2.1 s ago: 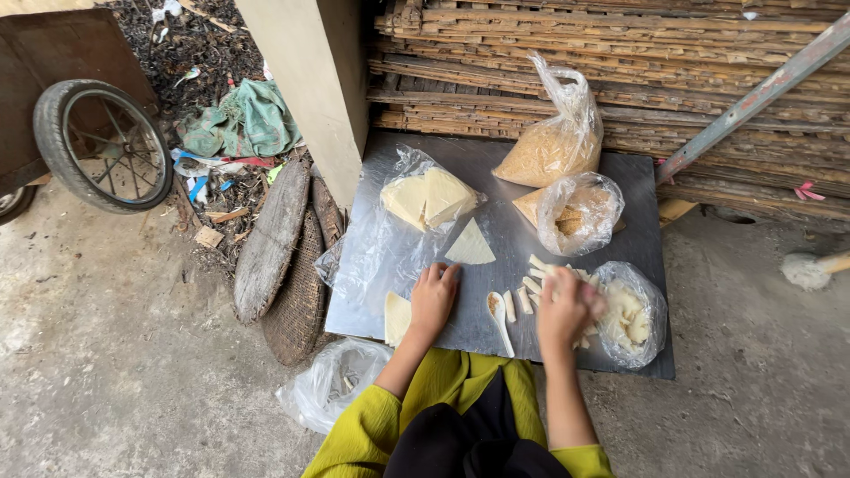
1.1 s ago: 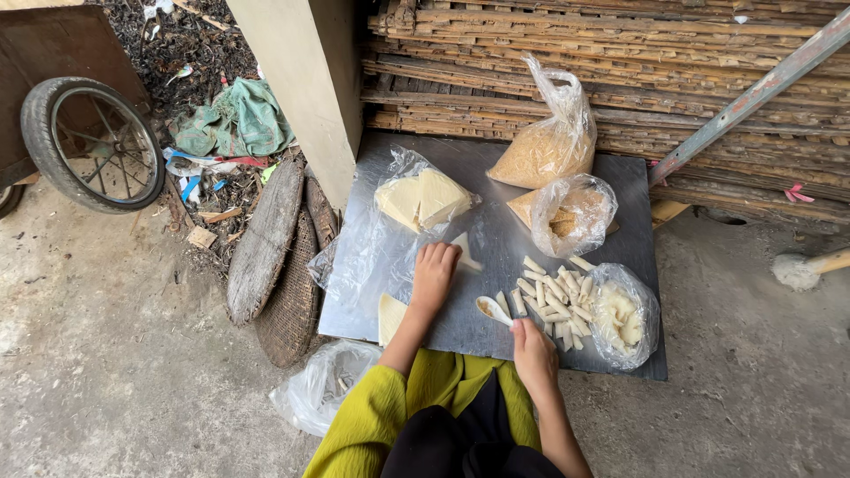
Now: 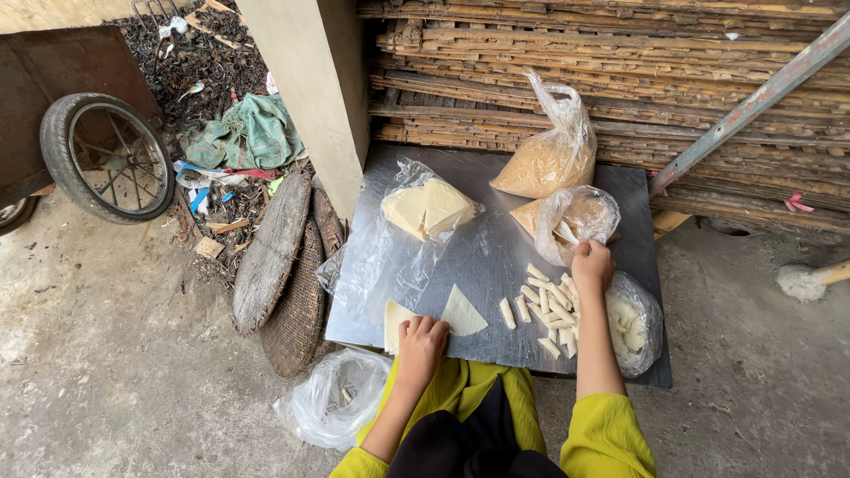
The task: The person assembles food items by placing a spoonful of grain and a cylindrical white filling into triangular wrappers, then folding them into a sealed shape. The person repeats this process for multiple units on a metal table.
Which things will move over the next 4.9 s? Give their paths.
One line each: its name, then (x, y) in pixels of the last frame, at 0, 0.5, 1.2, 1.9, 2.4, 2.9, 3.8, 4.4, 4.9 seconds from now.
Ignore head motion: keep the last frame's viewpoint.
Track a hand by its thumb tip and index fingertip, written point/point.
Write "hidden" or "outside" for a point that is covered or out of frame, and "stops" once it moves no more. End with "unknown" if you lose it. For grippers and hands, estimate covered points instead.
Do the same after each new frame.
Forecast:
white soup spoon: (567, 234) (550, 259) (465, 321) (463, 320) (483, 306) (487, 300) stops
left hand: (444, 332)/(446, 326) (442, 340)/(450, 322) (445, 337)/(445, 331) (448, 335)/(447, 328) (451, 339)/(453, 317) (450, 340)/(457, 326) (451, 339)/(451, 328) (448, 312)/(447, 311) (453, 323)/(452, 315)
right hand: (583, 241)/(579, 245) (575, 281)/(568, 282) (487, 329)/(489, 321) (487, 332)/(488, 322) (505, 326)/(505, 318) (514, 325)/(532, 314) (459, 335)/(461, 315) (458, 312)/(462, 310) (461, 311)/(463, 309)

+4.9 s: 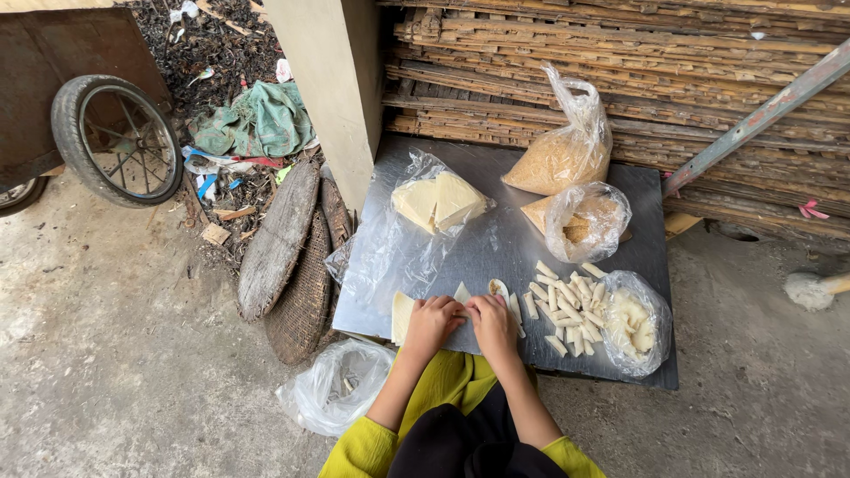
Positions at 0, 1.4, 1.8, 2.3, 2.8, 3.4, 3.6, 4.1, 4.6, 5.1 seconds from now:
white soup spoon: (498, 289) (498, 289) (498, 289) (498, 289) (498, 289) (498, 289) (498, 289) (493, 297) (493, 300) (490, 309)
triangular pastry wrapper: (462, 297) (461, 294) (458, 292) (458, 289) (451, 282) (595, 288) hidden hidden hidden hidden
left hand: (460, 318)/(459, 310) (457, 302)/(456, 296) (455, 300)/(456, 291) (452, 300)/(453, 286) (432, 299)/(438, 289) (407, 334)/(404, 327) (403, 328)/(401, 323) (398, 338)/(393, 329) (402, 333)/(399, 329) (400, 325)/(397, 323)
right hand: (469, 307)/(471, 305) (465, 307)/(466, 292) (464, 302)/(465, 286) (464, 297)/(464, 287) (451, 300)/(461, 274) (582, 292)/(598, 284) (557, 298)/(567, 286) (505, 314)/(519, 301) (506, 319)/(520, 306) (411, 328)/(407, 318)

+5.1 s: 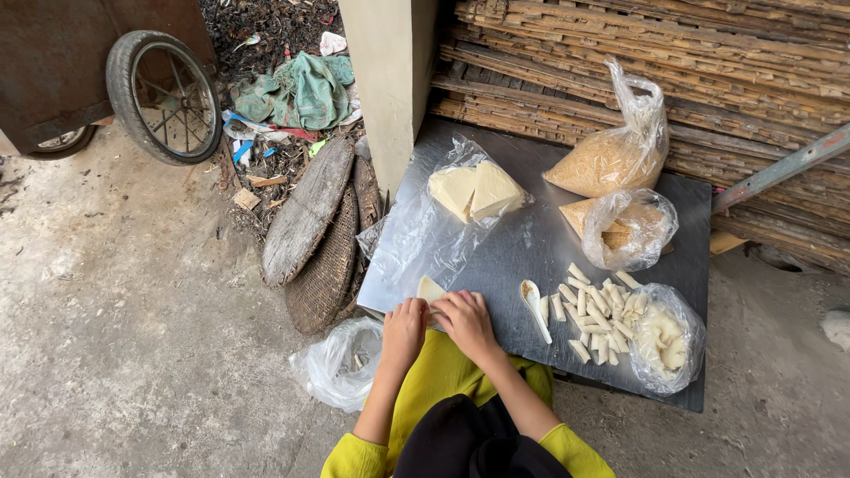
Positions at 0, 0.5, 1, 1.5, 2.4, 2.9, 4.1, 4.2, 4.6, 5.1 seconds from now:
triangular pastry wrapper: hidden (455, 274) (497, 244) (508, 251) stops
left hand: (426, 311)/(423, 308) (433, 319)/(426, 303) (428, 320)/(425, 315) (427, 314)/(424, 309) (428, 328)/(424, 322) (427, 320)/(424, 317) (458, 309)/(449, 308) (459, 311)/(451, 309) (445, 305)/(439, 305) (367, 313)/(372, 313)
right hand: (437, 316)/(434, 305) (466, 278)/(465, 275) (494, 260)/(496, 256) (461, 310)/(458, 278) (492, 277)/(494, 273) (450, 320)/(448, 301) (470, 310)/(466, 302) (469, 309)/(466, 301) (464, 309)/(466, 299) (455, 307)/(464, 302)

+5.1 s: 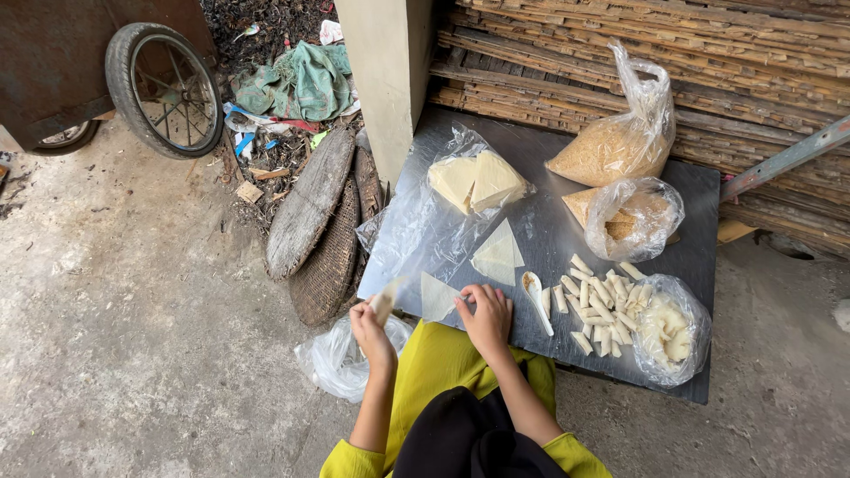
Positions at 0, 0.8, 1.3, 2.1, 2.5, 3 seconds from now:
triangular pastry wrapper: (386, 300) (483, 264) (496, 278) stops
left hand: (368, 308)/(373, 308) (471, 284)/(471, 268) (477, 267)/(471, 259) (474, 283)/(475, 271) (478, 291)/(476, 276) (477, 292)/(475, 273)
right hand: (456, 301)/(465, 295) (491, 284)/(494, 278) (504, 304)/(505, 297) (500, 306)/(501, 303) (500, 308)/(501, 303) (512, 301)/(514, 295)

